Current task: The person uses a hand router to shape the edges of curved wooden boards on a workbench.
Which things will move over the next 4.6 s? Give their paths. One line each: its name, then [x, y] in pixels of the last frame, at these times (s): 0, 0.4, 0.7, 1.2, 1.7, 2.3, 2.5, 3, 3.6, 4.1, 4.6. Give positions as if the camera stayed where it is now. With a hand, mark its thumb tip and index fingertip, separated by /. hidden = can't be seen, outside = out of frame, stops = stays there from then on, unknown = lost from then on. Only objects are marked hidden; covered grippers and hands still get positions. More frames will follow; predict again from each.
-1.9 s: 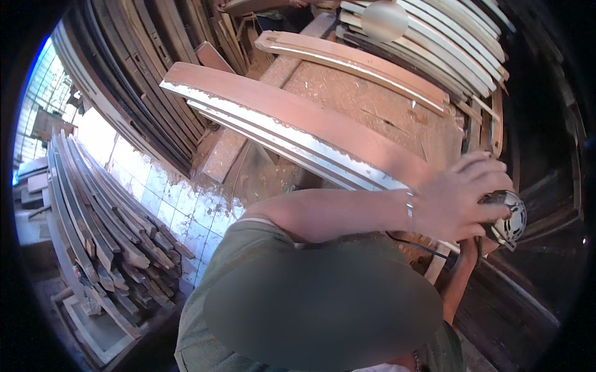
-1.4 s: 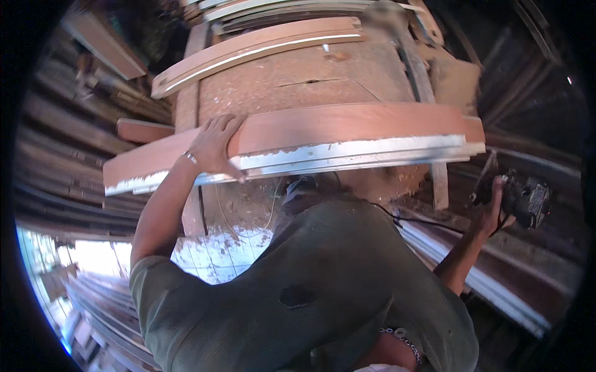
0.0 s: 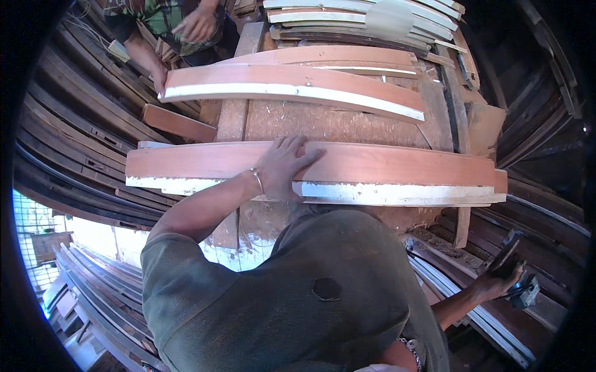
hand router: [514, 279] [503, 289] [499, 296] [503, 298] [505, 294] [510, 278] [514, 277] [521, 257] [536, 219] [540, 180] [524, 137]
long curved board with white edge: [321, 170] [322, 166] [328, 123] [338, 63] [339, 56] [321, 57] stops
shorter curved board with white edge: [296, 84] [296, 84] [296, 84] [296, 84] [296, 84] [323, 101] [321, 101] [351, 94] [391, 182] [356, 172] [318, 161]
left hand: [301, 199]/[324, 148] [307, 197]/[328, 145] [304, 159]/[327, 111] [316, 93]/[331, 55] [329, 71]/[336, 47] [310, 128]/[323, 88] [307, 127]/[324, 90] [314, 123]/[341, 74] [350, 211]/[387, 166] [359, 211]/[385, 163] [454, 175]/[435, 121]
right hand: [520, 271]/[521, 259] [510, 283]/[511, 271] [507, 286]/[507, 272] [504, 285]/[505, 276] [507, 287]/[512, 275] [512, 272]/[514, 256] [513, 271]/[514, 255] [521, 255]/[523, 238] [545, 230]/[543, 206] [552, 191]/[545, 168] [499, 139]/[510, 114]

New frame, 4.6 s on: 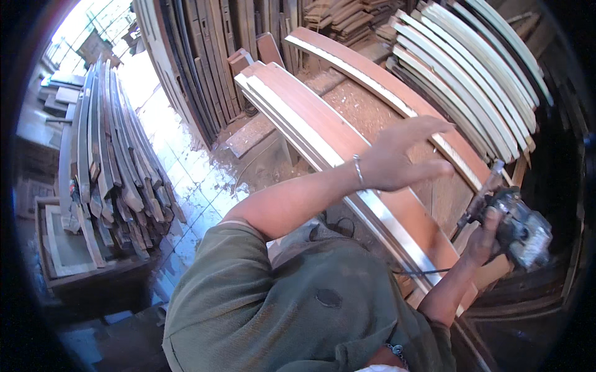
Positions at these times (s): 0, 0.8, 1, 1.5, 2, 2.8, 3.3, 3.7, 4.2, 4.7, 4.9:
hand router: [515, 228] [365, 66] [380, 76] [426, 85] [396, 90] [368, 123] [359, 117] [337, 102] [275, 42] [414, 87] [455, 142]
shorter curved board with white edge: [354, 156] [354, 156] [354, 156] [334, 152] [324, 146] [318, 142] [313, 139] [312, 137] [305, 123] [331, 135] [352, 163]
left hand: [440, 174]/[443, 126] [340, 51]/[342, 42] [300, 51]/[300, 46] [284, 80]/[282, 76] [261, 79]/[260, 85] [256, 83]/[263, 94] [257, 85]/[262, 96] [258, 88]/[264, 98] [258, 84]/[265, 93] [318, 134]/[309, 118] [379, 217]/[382, 204]
right hand: [492, 213]/[512, 205] [355, 92]/[373, 66] [362, 97]/[374, 73] [394, 100]/[415, 80] [366, 107]/[377, 95] [350, 145]/[347, 112] [339, 132]/[335, 111] [321, 122]/[314, 102] [270, 60]/[277, 46] [389, 107]/[398, 94] [429, 159]/[433, 145]

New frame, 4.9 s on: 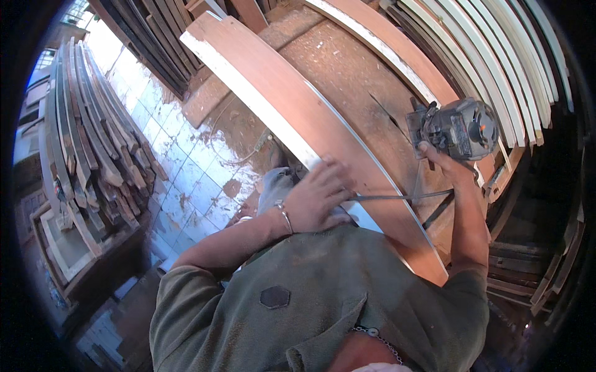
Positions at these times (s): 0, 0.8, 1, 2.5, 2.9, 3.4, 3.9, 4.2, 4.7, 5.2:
hand router: [458, 130] [414, 182] [407, 184] [464, 162] [450, 236] [444, 257] [426, 226] [384, 153] [478, 198] [465, 234]
shorter curved board with white edge: [321, 139] [317, 140] [316, 141] [327, 162] [327, 162] [323, 172] [324, 174] [330, 178] [332, 151] [314, 139]
left hand: [348, 212]/[353, 196] [248, 92]/[231, 92] [250, 92]/[239, 88] [398, 277]/[400, 263] [393, 269]/[395, 260] [296, 145]/[270, 139] [303, 155]/[282, 146] [308, 152]/[283, 140] [366, 236]/[411, 206] [310, 174]/[358, 136]
right hand: [420, 145]/[429, 124] [387, 202]/[391, 160] [382, 201]/[385, 164] [433, 186]/[441, 153] [428, 251]/[437, 225] [425, 261]/[445, 239] [410, 236]/[429, 209] [377, 185]/[389, 134] [452, 206]/[462, 186] [444, 245]/[449, 232]

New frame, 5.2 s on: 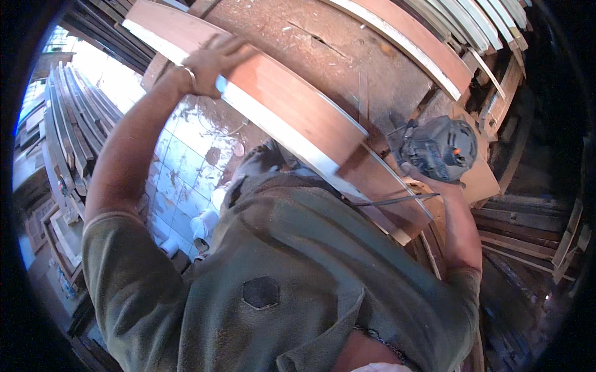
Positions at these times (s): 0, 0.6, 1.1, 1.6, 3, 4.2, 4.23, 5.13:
hand router: [436, 149] [390, 142] [367, 124] [275, 36] [372, 123] [409, 130] [409, 136] [366, 121]
shorter curved board with white edge: [253, 82] [247, 89] [245, 89] [241, 83] [253, 90] [254, 86] [255, 87] [241, 85]
left hand: [218, 97]/[254, 51] [207, 60]/[187, 73] [205, 65]/[193, 74] [203, 64]/[190, 71] [210, 67]/[196, 73] [212, 63]/[195, 73] [212, 62]/[196, 72] [222, 111]/[222, 106]
right hand: [406, 164]/[413, 150] [365, 161]/[365, 118] [347, 134]/[349, 96] [273, 74]/[277, 33] [347, 135]/[350, 92] [389, 154]/[389, 110] [391, 157]/[389, 114] [350, 143]/[340, 102]

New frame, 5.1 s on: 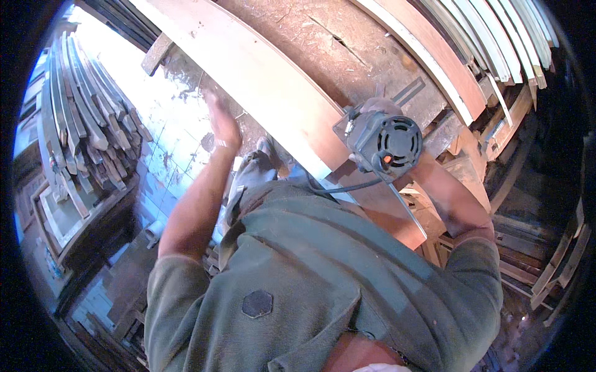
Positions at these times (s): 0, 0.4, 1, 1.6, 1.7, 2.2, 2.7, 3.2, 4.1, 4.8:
hand router: [384, 142] [382, 139] [367, 123] [292, 48] [285, 44] [245, 14] outside outside outside outside
shorter curved board with white edge: [253, 79] [253, 79] [242, 61] [206, 25] [202, 24] [186, 22] [178, 9] [180, 6] [188, 3] [207, 5]
left hand: [228, 103]/[228, 97] [313, 207]/[315, 202] [178, 21]/[189, 27] [176, 22]/[167, 25] [153, 12]/[152, 19] [149, 3]/[147, 11] [147, 5]/[152, 6] [153, 3]/[151, 8] [161, 4]/[149, 11] outside/[154, 9]
right hand: [363, 161]/[360, 119] [349, 156]/[357, 111] [336, 139]/[349, 90] [273, 64]/[279, 31] [265, 57]/[269, 26] [231, 40]/outside [188, 10]/outside outside outside outside

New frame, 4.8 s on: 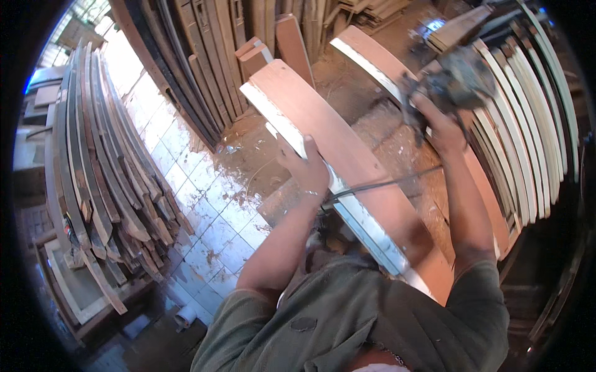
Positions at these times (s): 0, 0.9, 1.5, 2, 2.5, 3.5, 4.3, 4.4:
hand router: [452, 86] outside outside outside [458, 360] [483, 194] [406, 189] [405, 191]
shorter curved board with white edge: [340, 153] [387, 232] [430, 167] [453, 145] [442, 127] stops
left hand: [308, 139]/[277, 135] [353, 229]/[401, 219] [421, 183]/[458, 178] [450, 166]/[476, 157] [428, 213]/[439, 198] [246, 116]/[267, 111] [253, 115]/[262, 116] [255, 116]/[262, 117]
right hand: [418, 97]/[419, 89] [453, 366]/[456, 361] outside/[446, 371] outside [460, 359]/[463, 350] [459, 202]/[463, 182] [381, 207]/[385, 166] [380, 209]/[383, 169]

